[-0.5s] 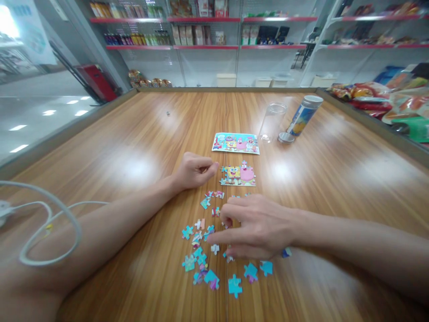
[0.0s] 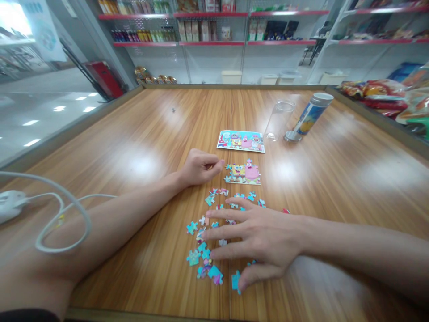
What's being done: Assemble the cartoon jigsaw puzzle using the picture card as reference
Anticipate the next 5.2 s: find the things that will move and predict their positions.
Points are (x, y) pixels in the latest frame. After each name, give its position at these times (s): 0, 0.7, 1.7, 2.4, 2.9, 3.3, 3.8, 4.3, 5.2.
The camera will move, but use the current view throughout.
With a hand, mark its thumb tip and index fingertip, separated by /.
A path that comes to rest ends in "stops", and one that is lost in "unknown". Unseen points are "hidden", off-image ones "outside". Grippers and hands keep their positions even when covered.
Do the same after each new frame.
turquoise and purple puzzle piece: (202, 271) (218, 264) (245, 165) (241, 168) (239, 165) stops
left hand: (223, 162)/(204, 171) (224, 163)/(205, 172) (226, 179)/(236, 178) (226, 182)/(237, 182) (227, 182)/(237, 181) (229, 175)/(238, 172) (231, 183)/(241, 174) (230, 182)/(240, 174) (231, 187)/(237, 175)
right hand: (238, 290)/(213, 261) (233, 264)/(218, 257) (246, 171)/(248, 171) (253, 171)/(242, 169) (250, 172)/(239, 166) (251, 172)/(238, 167) (249, 172)/(239, 166) (250, 172)/(240, 167) (252, 172)/(244, 162)

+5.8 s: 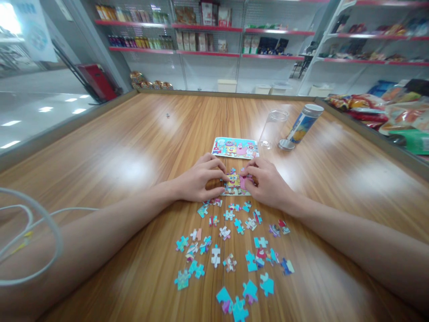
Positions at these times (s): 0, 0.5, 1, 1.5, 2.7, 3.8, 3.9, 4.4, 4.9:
purple patterned puzzle piece: (274, 230) (274, 230) (274, 230) (274, 230) (250, 227) (239, 219) stops
left hand: (224, 192)/(231, 184) (220, 181)/(230, 182) (219, 182)/(229, 184) (219, 182)/(228, 183) (222, 194)/(233, 193) stops
right hand: (247, 180)/(241, 178) (251, 179)/(238, 171) (245, 208)/(246, 205) (246, 212)/(248, 209) (256, 234)/(253, 226) (244, 222)/(239, 218) (244, 222)/(240, 218) (242, 222)/(240, 215) (238, 226)/(239, 215)

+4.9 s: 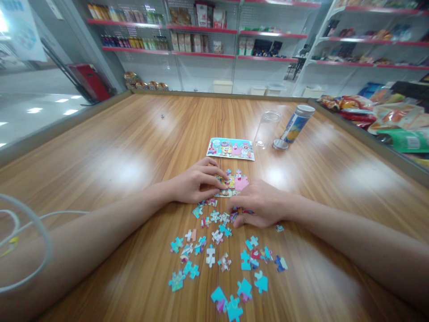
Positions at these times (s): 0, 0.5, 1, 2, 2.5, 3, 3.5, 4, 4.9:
purple patterned puzzle piece: (234, 217) (236, 215) (234, 183) (230, 185) (229, 185) (228, 185) (228, 185) (224, 178) (222, 175)
left hand: (219, 192)/(229, 192) (218, 192)/(230, 191) (218, 192)/(229, 191) (218, 193)/(229, 192) (217, 193)/(227, 193) (218, 193)/(226, 193) (218, 194)/(226, 193) (218, 193)/(225, 193) (216, 181)/(223, 182)
right hand: (233, 225)/(234, 215) (233, 226)/(238, 216) (238, 182)/(235, 182) (233, 185)/(237, 183) (235, 185)/(234, 183) (236, 184)/(232, 181) (237, 189)/(229, 186) (232, 195)/(223, 186) (229, 196)/(223, 182)

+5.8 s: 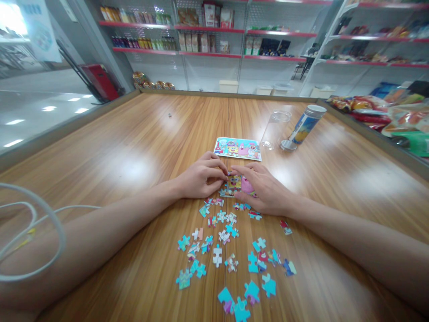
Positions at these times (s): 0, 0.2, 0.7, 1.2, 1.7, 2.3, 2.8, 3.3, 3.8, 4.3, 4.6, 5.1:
left hand: (223, 181)/(230, 182) (223, 181)/(230, 183) (223, 181)/(230, 182) (222, 182)/(229, 183) (222, 181)/(231, 183) (223, 178)/(229, 173) (228, 185)/(231, 173) (229, 197)/(235, 178) stops

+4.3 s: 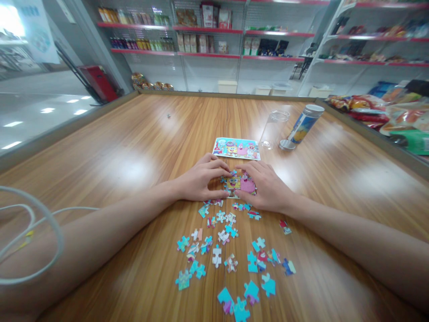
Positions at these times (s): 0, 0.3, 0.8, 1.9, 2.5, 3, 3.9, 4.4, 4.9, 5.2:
turquoise puzzle piece: (231, 230) (231, 230) (231, 230) (231, 231) (240, 179) (237, 190) (236, 179) (234, 181) (229, 182) (230, 185)
right hand: (237, 192)/(235, 170) (237, 191)/(235, 170) (237, 191)/(235, 171) (238, 240)/(229, 229) (243, 179)/(243, 184) (231, 200)/(236, 188) (241, 180)/(246, 193) (239, 183)/(239, 183) (237, 184)/(236, 185) (238, 185)/(235, 185)

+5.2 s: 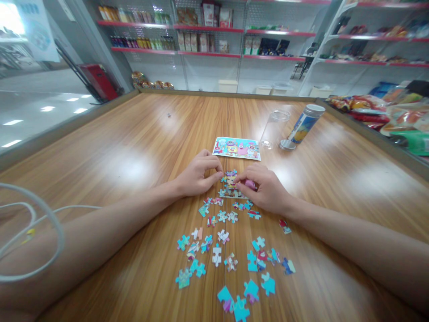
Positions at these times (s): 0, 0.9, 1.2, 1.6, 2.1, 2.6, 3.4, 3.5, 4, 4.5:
left hand: (223, 174)/(221, 178) (230, 187)/(232, 179) (230, 185)/(230, 182) (225, 175)/(228, 177) (219, 196)/(225, 194) (227, 190)/(222, 190) (228, 189)/(229, 187) (228, 188)/(229, 186) (226, 187)/(236, 186) (227, 191)/(227, 190)
right hand: (238, 185)/(235, 185) (239, 186)/(233, 186) (239, 188)/(232, 188) (239, 189)/(231, 186) (241, 189)/(236, 189) (243, 192)/(247, 196) (243, 192)/(250, 197) stops

